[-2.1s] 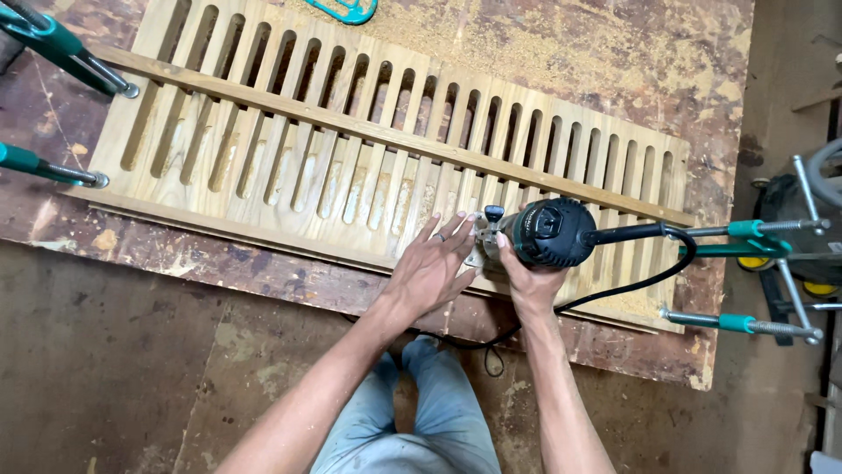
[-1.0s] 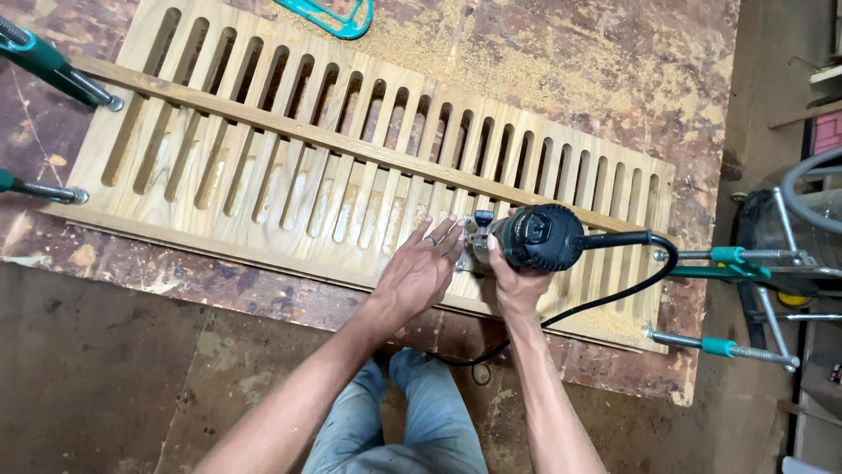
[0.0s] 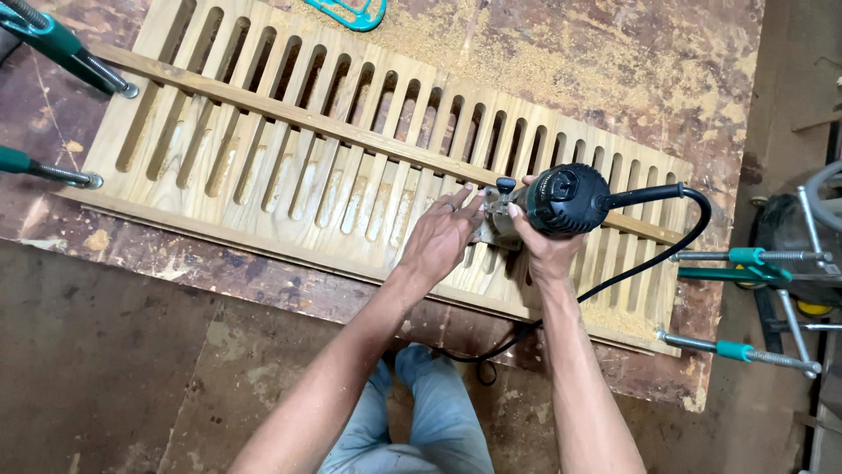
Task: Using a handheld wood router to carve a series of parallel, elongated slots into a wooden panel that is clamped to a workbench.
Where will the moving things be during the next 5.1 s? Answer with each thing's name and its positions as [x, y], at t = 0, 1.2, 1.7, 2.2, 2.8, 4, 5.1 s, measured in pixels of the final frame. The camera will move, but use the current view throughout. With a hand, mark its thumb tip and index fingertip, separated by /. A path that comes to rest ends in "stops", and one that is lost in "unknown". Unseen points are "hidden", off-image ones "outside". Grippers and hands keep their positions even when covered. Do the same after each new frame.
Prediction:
black and teal corded trim router: [546, 205] [542, 236] [549, 179] [565, 197] [568, 235] [567, 236] [573, 227]
left hand: [475, 238]/[482, 217] [474, 283]/[472, 253] [490, 260]/[478, 249] [520, 283]/[501, 265] [508, 291]/[502, 259] [502, 264]/[499, 236] [515, 320]/[505, 234]
right hand: [504, 205]/[545, 179] [506, 223]/[533, 211] [519, 161]/[534, 162] [534, 175]/[551, 179] [533, 221]/[587, 208] [530, 221]/[559, 210] [530, 225]/[563, 204]

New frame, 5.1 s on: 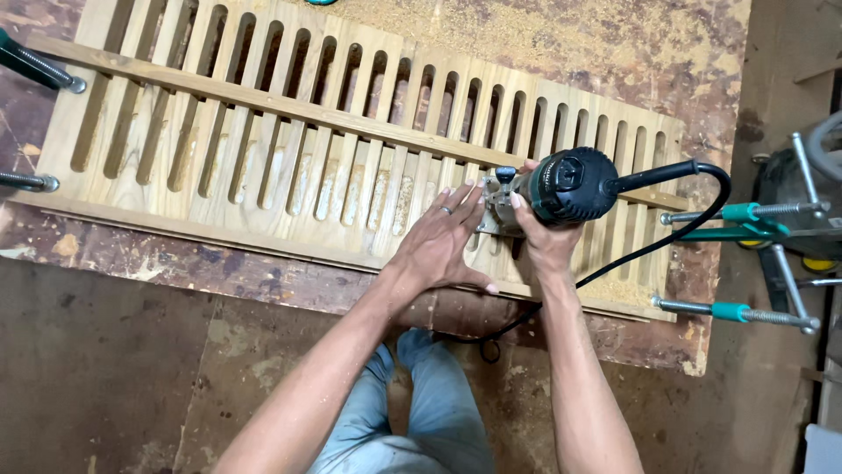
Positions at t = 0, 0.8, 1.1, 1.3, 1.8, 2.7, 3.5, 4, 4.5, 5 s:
black and teal corded trim router: [553, 192] [542, 226] [548, 207] [547, 207] [537, 233] [536, 242] [543, 216] [545, 190] [545, 178] [552, 190]
left hand: [499, 293]/[485, 206] [487, 305]/[483, 267] [510, 320]/[509, 295] [469, 292]/[465, 275] [465, 296]/[469, 232] [469, 288]/[473, 208] [446, 266]/[472, 211] [468, 278]/[472, 211] [480, 297]/[477, 203] [477, 295]/[481, 201]
right hand: [508, 193]/[540, 168] [497, 224]/[526, 201] [494, 204]/[531, 184] [492, 208]/[530, 185] [492, 233]/[517, 209] [491, 240]/[523, 216] [496, 210]/[542, 184] [502, 185]/[547, 157] [498, 178]/[543, 150] [509, 186]/[561, 160]

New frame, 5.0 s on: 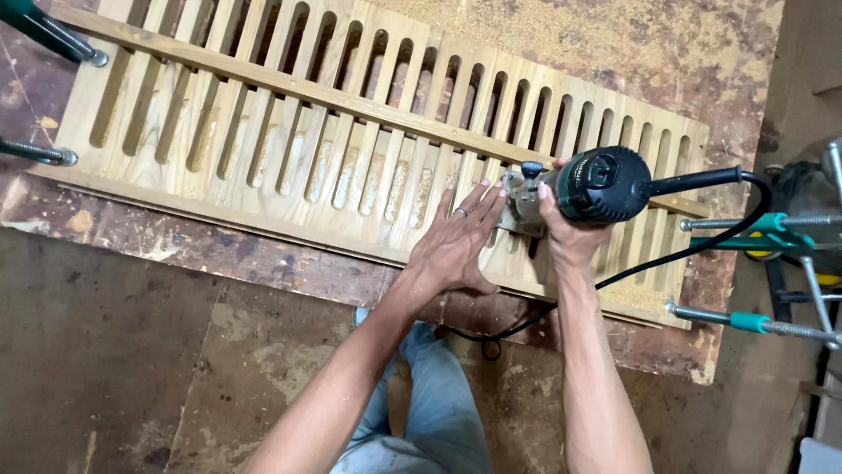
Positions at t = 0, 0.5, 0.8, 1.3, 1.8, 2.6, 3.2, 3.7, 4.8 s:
black and teal corded trim router: [579, 190] [574, 223] [570, 233] [566, 246] [563, 236] [575, 177] [583, 189] [567, 225] [579, 148]
left hand: [494, 293]/[504, 198] [498, 295]/[505, 202] [496, 295]/[504, 206] [495, 291]/[502, 207] [500, 299]/[496, 204] [503, 298]/[502, 199] [503, 296]/[509, 209] [487, 312]/[497, 236] [516, 232]/[508, 216]
right hand: [535, 184]/[592, 160] [529, 213]/[574, 191] [527, 223]/[567, 205] [523, 234]/[557, 220] [521, 225]/[556, 210] [530, 169]/[583, 149] [536, 181]/[563, 166] [524, 219]/[544, 205] [540, 125]/[559, 124]

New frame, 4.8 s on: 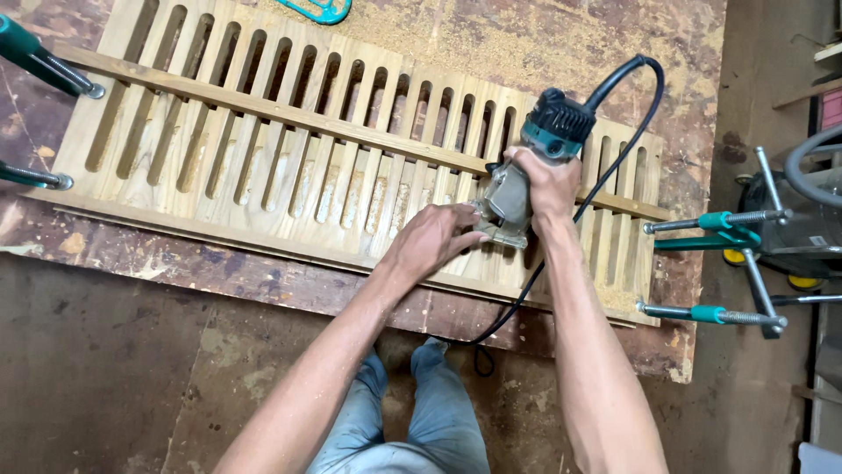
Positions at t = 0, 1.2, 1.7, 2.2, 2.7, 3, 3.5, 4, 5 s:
black and teal corded trim router: [537, 163] [565, 207] [561, 236] [562, 233] [561, 217] [563, 206] [569, 201] [563, 206] [557, 229]
left hand: [485, 241]/[478, 227] [503, 273]/[495, 254] [504, 269]/[499, 245] [504, 259]/[498, 238] [502, 248]/[496, 225] [502, 239]/[498, 215] [508, 236]/[503, 219] [505, 307]/[498, 223] [484, 316]/[494, 243]
right hand: [500, 143]/[519, 143] [530, 199]/[542, 196] [520, 230]/[541, 217] [523, 225]/[547, 207] [524, 205]/[547, 192] [524, 195]/[550, 182] [530, 191]/[560, 171] [521, 206]/[557, 184] [519, 228]/[556, 205]

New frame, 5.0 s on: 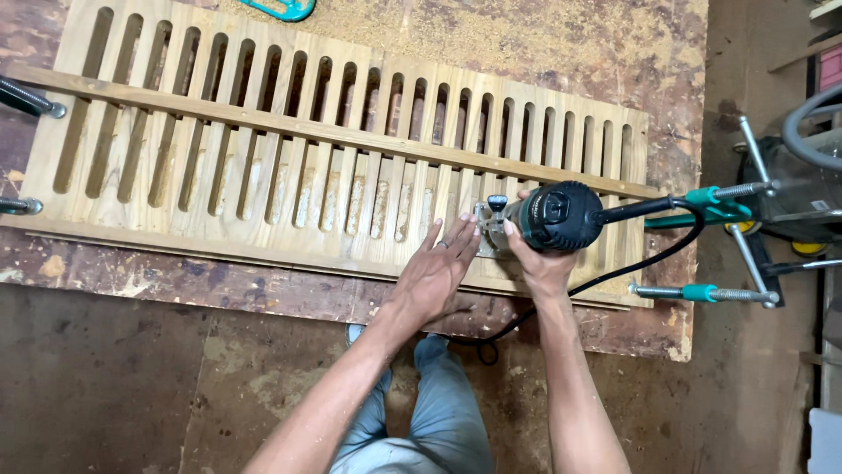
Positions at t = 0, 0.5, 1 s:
left hand: [474, 313]/[479, 238] [523, 333]/[523, 306] [442, 294]/[425, 253]

